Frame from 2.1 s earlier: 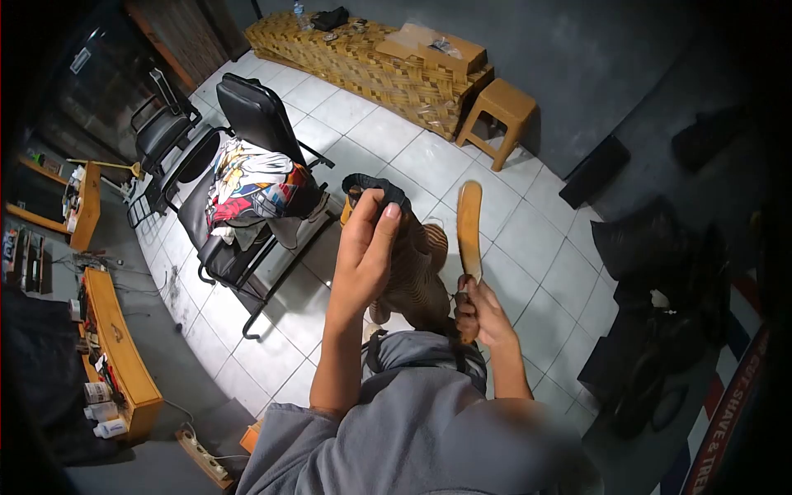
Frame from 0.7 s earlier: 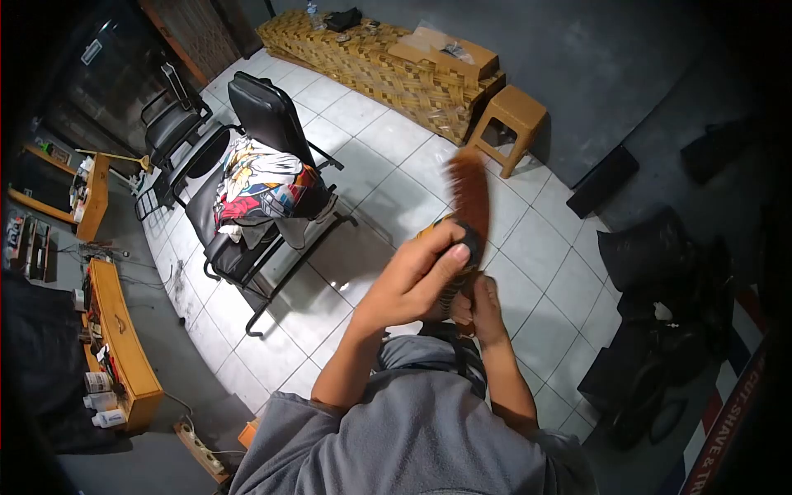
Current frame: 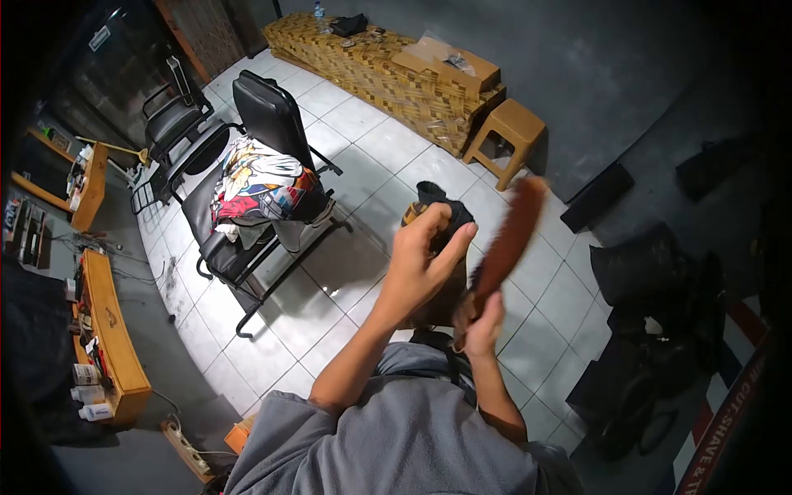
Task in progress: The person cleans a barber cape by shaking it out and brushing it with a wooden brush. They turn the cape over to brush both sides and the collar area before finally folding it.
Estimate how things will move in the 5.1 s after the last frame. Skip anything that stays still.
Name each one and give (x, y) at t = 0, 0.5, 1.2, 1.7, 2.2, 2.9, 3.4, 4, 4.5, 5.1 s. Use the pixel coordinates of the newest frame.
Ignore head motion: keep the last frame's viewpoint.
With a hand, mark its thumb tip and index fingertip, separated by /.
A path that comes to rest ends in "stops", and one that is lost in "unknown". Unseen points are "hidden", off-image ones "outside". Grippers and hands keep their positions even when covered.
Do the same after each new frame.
brown and gold striped barber cape: (445, 282) (427, 274) (410, 267) (423, 263) (421, 243) (438, 274) (422, 278) (442, 281) (462, 268) (430, 274)
wooden brush: (505, 250) (471, 273) (448, 283) (472, 262) (513, 225) (511, 235) hidden hidden (511, 235) (477, 278)
left hand: (467, 231)/(449, 235) (436, 210)/(420, 208) (383, 183)/(374, 195) (374, 190)/(374, 198) (396, 211)/(387, 214) (446, 220)/(447, 218) (405, 202)/(409, 193) (457, 220)/(461, 218) (458, 241)/(451, 233) (433, 218)/(428, 223)
right hand: (497, 290)/(473, 287) (476, 292)/(469, 299) (460, 303)/(461, 301) (431, 309)/(430, 296) (507, 273)/(486, 286) (507, 276)/(490, 274) (459, 340)/(462, 335) (444, 321)/(442, 308) (504, 272)/(487, 283) (488, 295)/(484, 308)

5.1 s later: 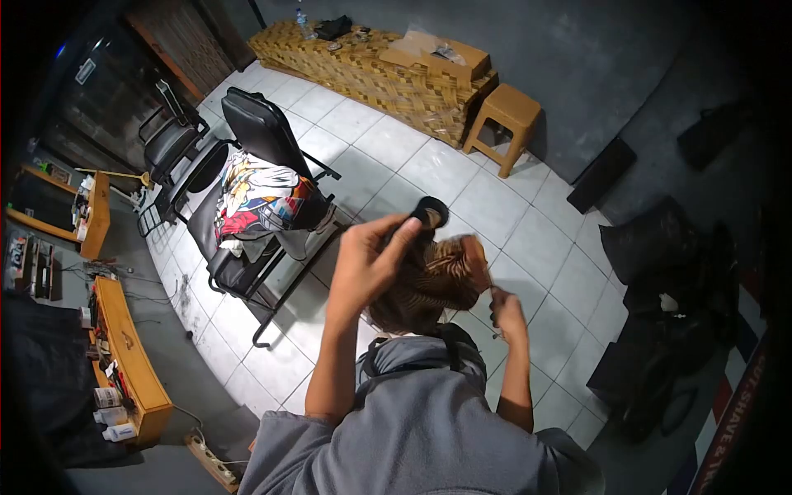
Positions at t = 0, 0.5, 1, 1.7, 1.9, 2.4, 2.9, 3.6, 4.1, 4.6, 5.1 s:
brown and gold striped barber cape: (418, 278) (417, 270) (421, 273) (417, 271) (399, 269) (428, 294) (402, 273) (406, 283) (419, 266) (418, 268) (440, 305)
wooden brush: (480, 272) (484, 283) (487, 292) (460, 213) (425, 300) (482, 229) (466, 286) (467, 292) (468, 297) (470, 289) (470, 267)
left hand: (415, 221)/(412, 226) (411, 197)/(427, 193) (413, 224)/(409, 206) (410, 195)/(409, 202) (381, 182)/(395, 181) (450, 256)/(446, 229) (392, 214)/(412, 178) (381, 217)/(405, 195) (400, 219)/(426, 199) (408, 228)/(430, 209) (442, 270)/(457, 256)
right hand: (492, 288)/(490, 302) (436, 318)/(436, 314) (491, 304)/(480, 307) (467, 263)/(447, 271) (423, 295)/(422, 289) (488, 266)/(477, 282) (471, 303)/(474, 304) (476, 309)/(477, 304) (480, 314)/(471, 321) (484, 303)/(471, 311) (456, 287)/(448, 294)

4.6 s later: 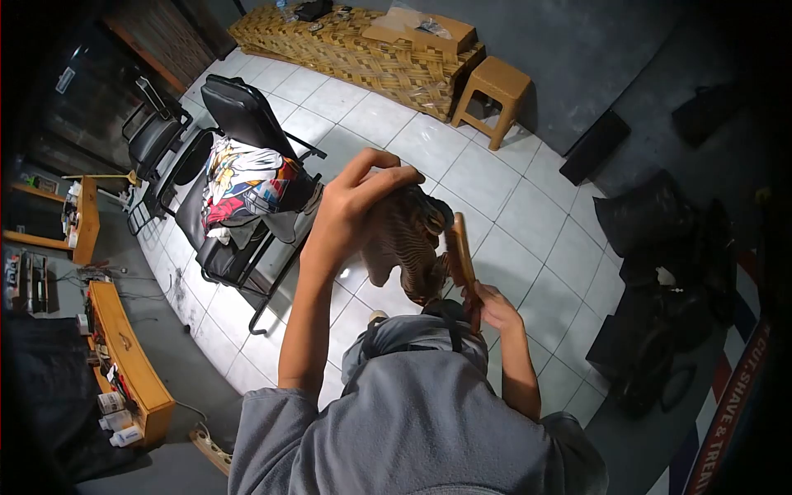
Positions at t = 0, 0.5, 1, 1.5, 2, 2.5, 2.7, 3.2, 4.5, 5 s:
brown and gold striped barber cape: (403, 241) (428, 281) (403, 298) (393, 298) (408, 287) (402, 300) (423, 317) (408, 308) (345, 279) (374, 296)
wooden brush: (463, 262) (462, 239) (460, 208) (448, 208) (436, 208) (425, 209) (372, 223) hidden hidden hidden
left hand: (391, 199)/(413, 177) (429, 243)/(444, 226) (423, 250)/(431, 235) (405, 239)/(383, 234) (420, 244)/(411, 233) (424, 263)/(426, 244) (452, 290)/(459, 271) (428, 274)/(439, 257) (308, 203)/(322, 174) (378, 251)/(403, 219)
right hand: (479, 277)/(465, 286) (448, 261)/(440, 269) (483, 241)/(467, 244) (449, 286)/(455, 281) (430, 277)/(421, 269) (451, 252)/(441, 257) (457, 251)/(435, 253) (449, 258)/(436, 258) (443, 307)/(446, 304) (424, 290)/(422, 303)

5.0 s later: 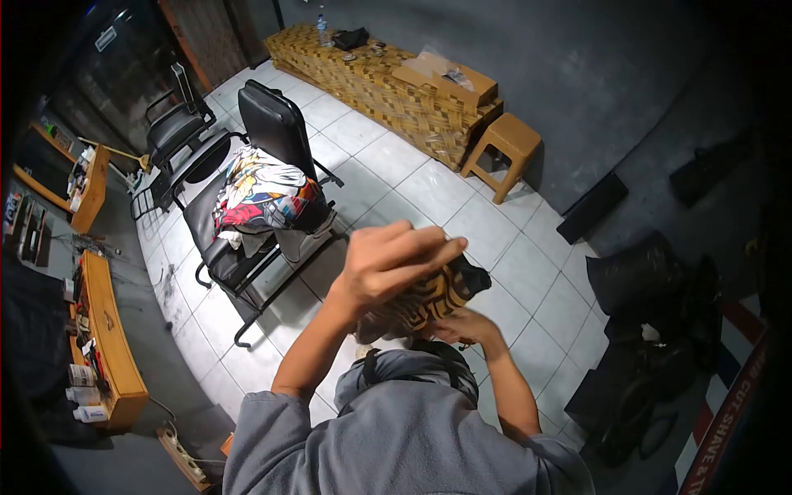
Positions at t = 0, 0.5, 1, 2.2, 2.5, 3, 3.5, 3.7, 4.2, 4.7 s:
brown and gold striped barber cape: (418, 303) (407, 304) (412, 270) (413, 241) (441, 269) (452, 267) (385, 294) (389, 286) (354, 304) (359, 312)
wooden brush: hidden hidden hidden (473, 241) (464, 238) (450, 234) (437, 290) (443, 261) (436, 317) (415, 344)
left hand: (424, 267)/(455, 241) (414, 264)/(442, 242) (405, 186)/(423, 160) (473, 229)/(459, 238) (455, 208)/(450, 204) (447, 225)/(446, 221) (360, 235)/(357, 243) (381, 256)/(375, 261) (335, 245)/(334, 237) (401, 277)/(396, 275)
right hand: (434, 318)/(431, 330) (454, 289)/(445, 302) (436, 338)/(442, 337) (473, 285)/(452, 287) (436, 343)/(440, 336) (447, 293)/(436, 294) (450, 306)/(444, 314) (443, 298)/(431, 305) (440, 335)/(441, 330) (420, 349)/(425, 353)

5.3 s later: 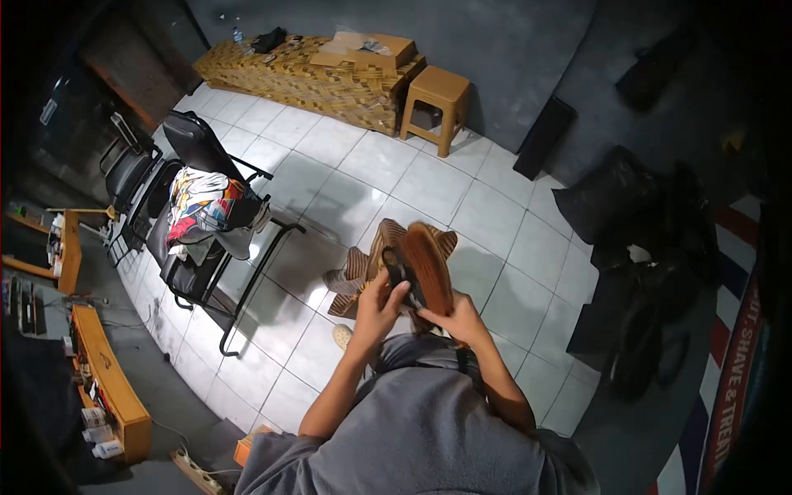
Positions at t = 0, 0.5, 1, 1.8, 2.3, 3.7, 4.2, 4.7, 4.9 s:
brown and gold striped barber cape: (386, 262) (417, 304) (490, 240) (466, 270) (412, 300) (400, 332) (401, 338) (405, 343) (405, 344)
wooden brush: (428, 272) (470, 332) (648, 234) (624, 233) (467, 348) (470, 376) (478, 364) (457, 372) (464, 367)
left hand: (407, 283)/(407, 275) (356, 315)/(354, 294) (395, 202)/(376, 173) (359, 203)/(322, 164) (344, 350)/(343, 345) (333, 375)/(346, 364) (342, 391)/(354, 378) (351, 384)/(349, 392) (358, 391)/(353, 391)
right hand: (423, 313)/(431, 290) (497, 353)/(494, 336) (600, 233)/(609, 222) (585, 256)/(592, 237) (481, 368)/(480, 363) (482, 402)/(475, 396) (466, 384)/(467, 385) (464, 387)/(473, 396) (463, 381)/(472, 392)

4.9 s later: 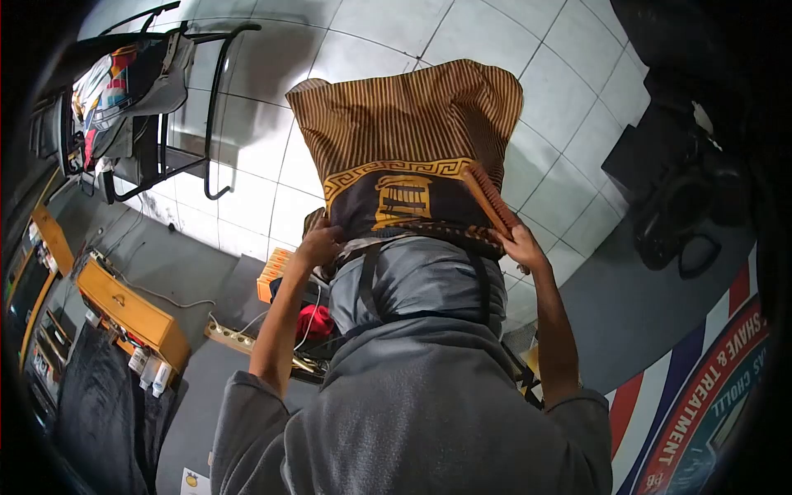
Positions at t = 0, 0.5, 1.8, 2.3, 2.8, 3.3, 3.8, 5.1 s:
brown and gold striped barber cape: (406, 163) (409, 150) (401, 111) (401, 140) (404, 154) (420, 127) (397, 130) (390, 173)
wooden brush: (493, 204) (483, 187) (553, 160) (523, 193) (686, 117) (744, 181) (568, 190) (579, 171)
left hand: (347, 241)/(342, 237) (335, 226)/(334, 211) (296, 189)/(299, 176) (301, 233)/(303, 223) (128, 124)/(125, 105) (142, 124)/(134, 104) (280, 228)/(276, 220) (249, 136)/(250, 137)
right hand: (490, 229)/(501, 242) (492, 216)/(495, 210) (537, 200)/(537, 191) (522, 231)/(526, 222) (675, 184)/(693, 162) (695, 194)/(702, 184) (562, 231)/(573, 216) (557, 193)/(549, 192)

